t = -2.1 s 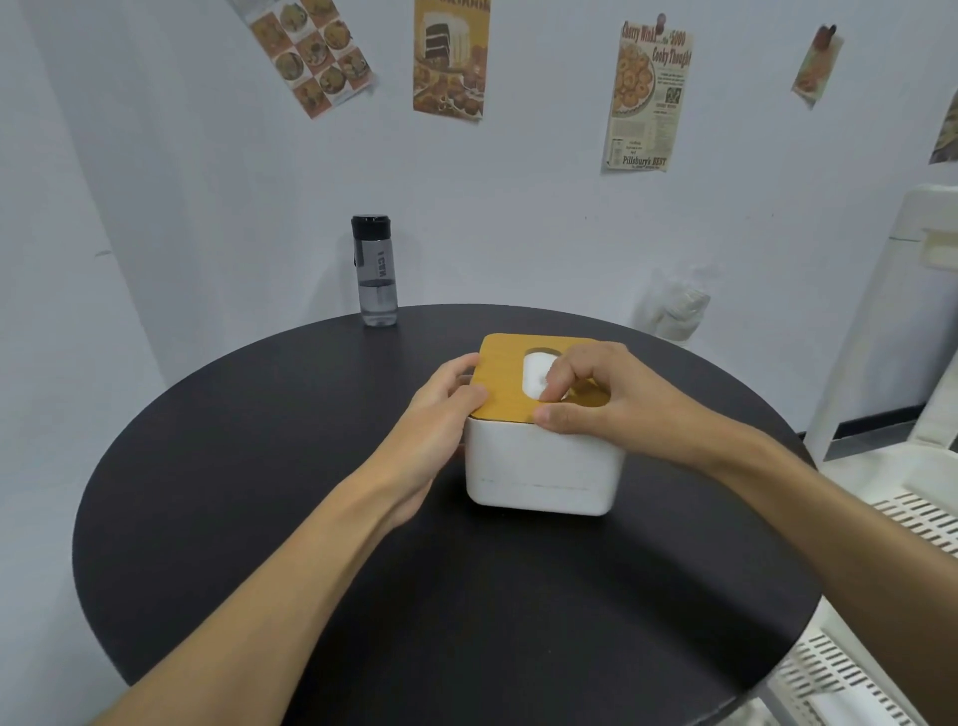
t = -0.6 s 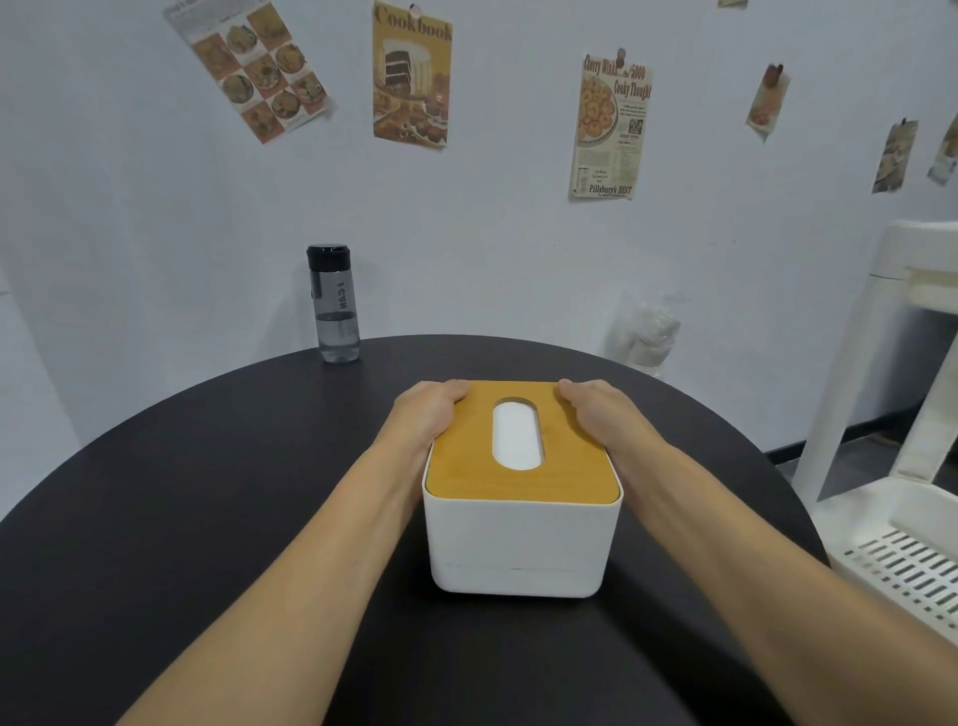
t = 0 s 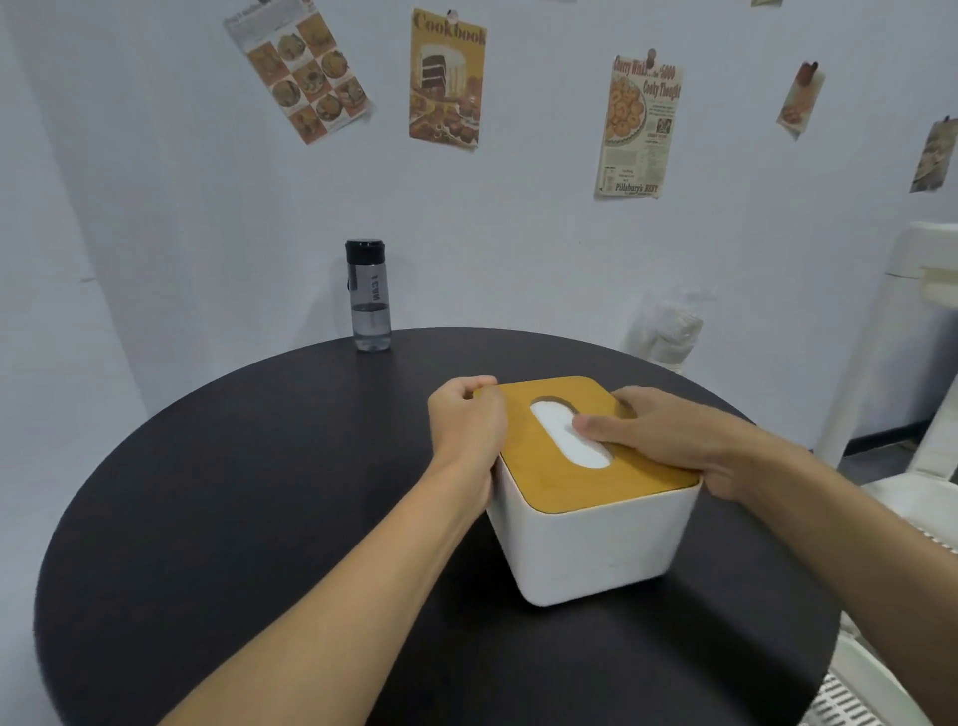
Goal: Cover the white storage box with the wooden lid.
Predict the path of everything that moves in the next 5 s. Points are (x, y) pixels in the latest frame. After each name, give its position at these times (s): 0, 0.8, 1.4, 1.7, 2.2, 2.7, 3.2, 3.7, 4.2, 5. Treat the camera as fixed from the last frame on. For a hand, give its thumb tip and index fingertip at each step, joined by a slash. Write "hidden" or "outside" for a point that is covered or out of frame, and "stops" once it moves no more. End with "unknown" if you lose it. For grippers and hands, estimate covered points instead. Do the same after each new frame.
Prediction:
wooden lid with oval slot: (576, 437) (610, 479) (639, 500) (639, 492) (662, 493) (681, 483) (679, 482) (683, 476) (686, 476) (686, 464)
white storage box: (584, 528) (610, 572) (607, 632) (606, 609) (625, 605) (650, 587) (648, 586) (663, 579) (672, 577) (676, 565)
left hand: (487, 399)/(501, 377) (529, 425)/(541, 442) (525, 450)/(534, 454) (531, 458)/(514, 481) (570, 488)/(587, 445) (606, 497)/(606, 429) (606, 494)/(589, 434) (637, 501)/(590, 427) (635, 502)/(638, 437) (656, 503)/(630, 407)
right hand: (566, 417)/(586, 417) (570, 447)/(564, 443) (505, 564)/(544, 496) (613, 573)/(576, 483) (664, 562)/(607, 509) (727, 559)/(721, 488) (747, 558)/(777, 462) (691, 529)/(656, 502) (685, 535)/(676, 488) (711, 514)/(657, 445)

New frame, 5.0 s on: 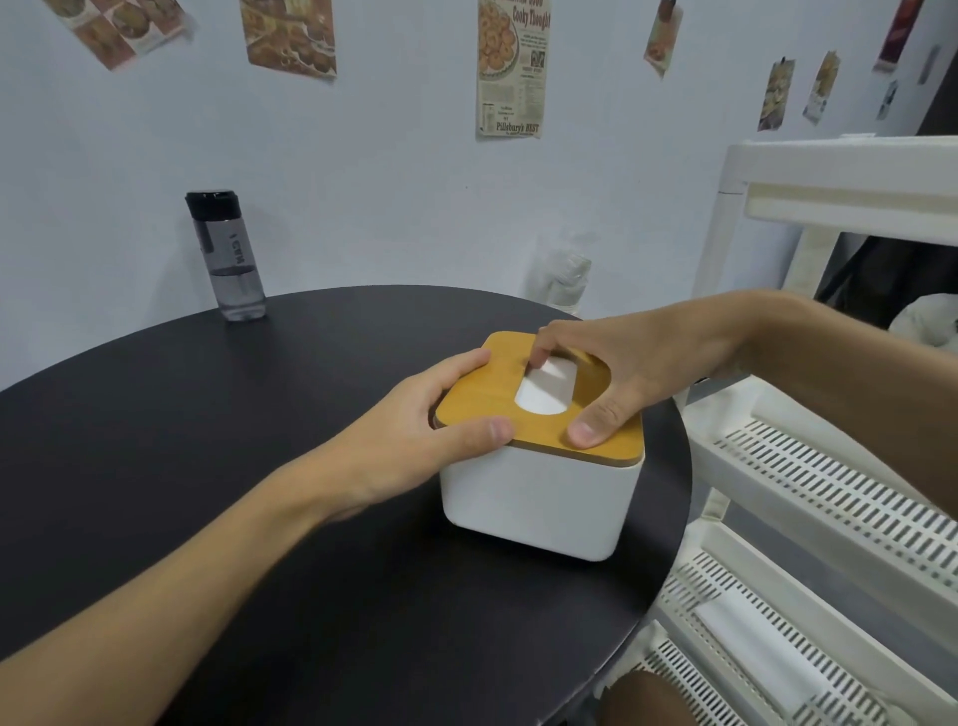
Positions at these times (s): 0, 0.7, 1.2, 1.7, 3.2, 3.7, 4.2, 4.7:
wooden lid with oval slot: (545, 391) (533, 389) (548, 382) (555, 381) (543, 376) (554, 376) (559, 377) (528, 381)
white storage box: (539, 488) (523, 485) (536, 475) (543, 473) (540, 467) (545, 467) (551, 470) (533, 473)
left hand: (508, 431)/(496, 343) (495, 412)/(462, 363) (488, 411)/(504, 388) (505, 407)/(508, 375) (510, 410)/(505, 384) (517, 413)/(499, 346) (500, 379)/(507, 346) (571, 453)/(573, 372)
right hand: (563, 434)/(525, 377) (551, 478)/(529, 416) (587, 471)/(571, 334) (610, 462)/(592, 348) (511, 423)/(539, 415) (551, 390)/(558, 315) (546, 377)/(562, 334) (575, 474)/(565, 368)

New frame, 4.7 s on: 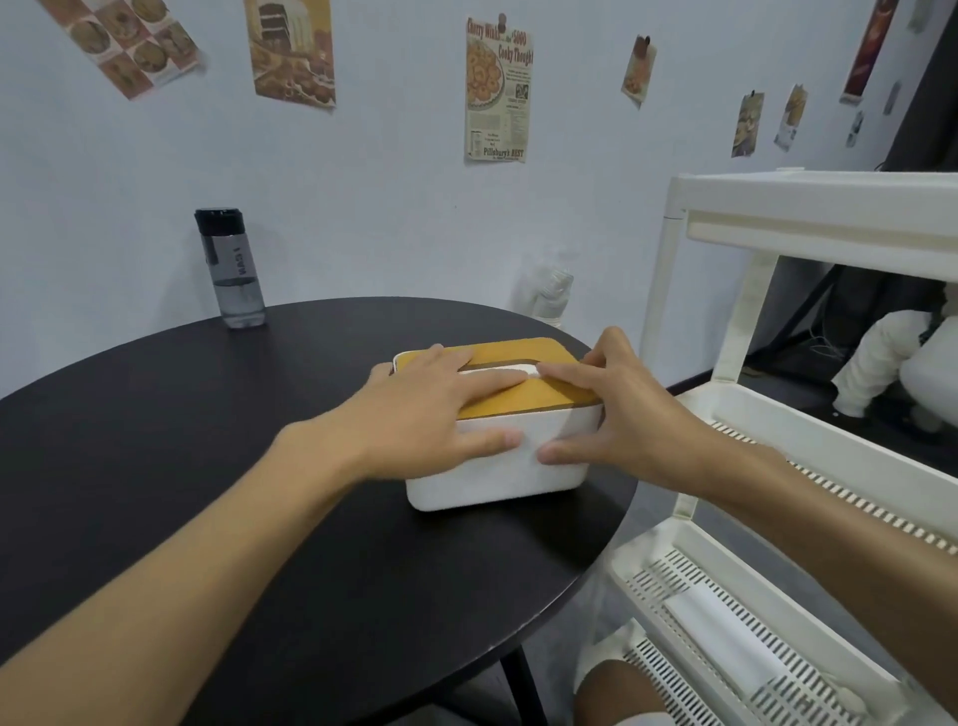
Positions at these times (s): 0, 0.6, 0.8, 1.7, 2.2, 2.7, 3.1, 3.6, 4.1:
wooden lid with oval slot: (494, 374) (468, 371) (470, 370) (437, 366) (436, 365) (436, 367) (434, 365) (409, 357) (379, 351)
white storage box: (497, 452) (484, 450) (484, 447) (454, 440) (453, 434) (450, 436) (449, 435) (416, 423) (383, 412)
left hand: (526, 432)/(532, 367) (530, 408)/(512, 390) (507, 407)/(508, 387) (443, 392)/(417, 343) (442, 397)/(394, 346) (420, 407)/(402, 367) (396, 391)/(385, 346) (334, 363)/(339, 337) (328, 372)/(336, 368)
right hand: (533, 453)/(528, 365) (541, 389)/(528, 365) (558, 358)/(531, 359) (515, 384)/(487, 349) (506, 373)/(494, 346) (508, 383)/(488, 352) (506, 370)/(484, 338) (455, 353)/(468, 341) (418, 361)/(441, 335)

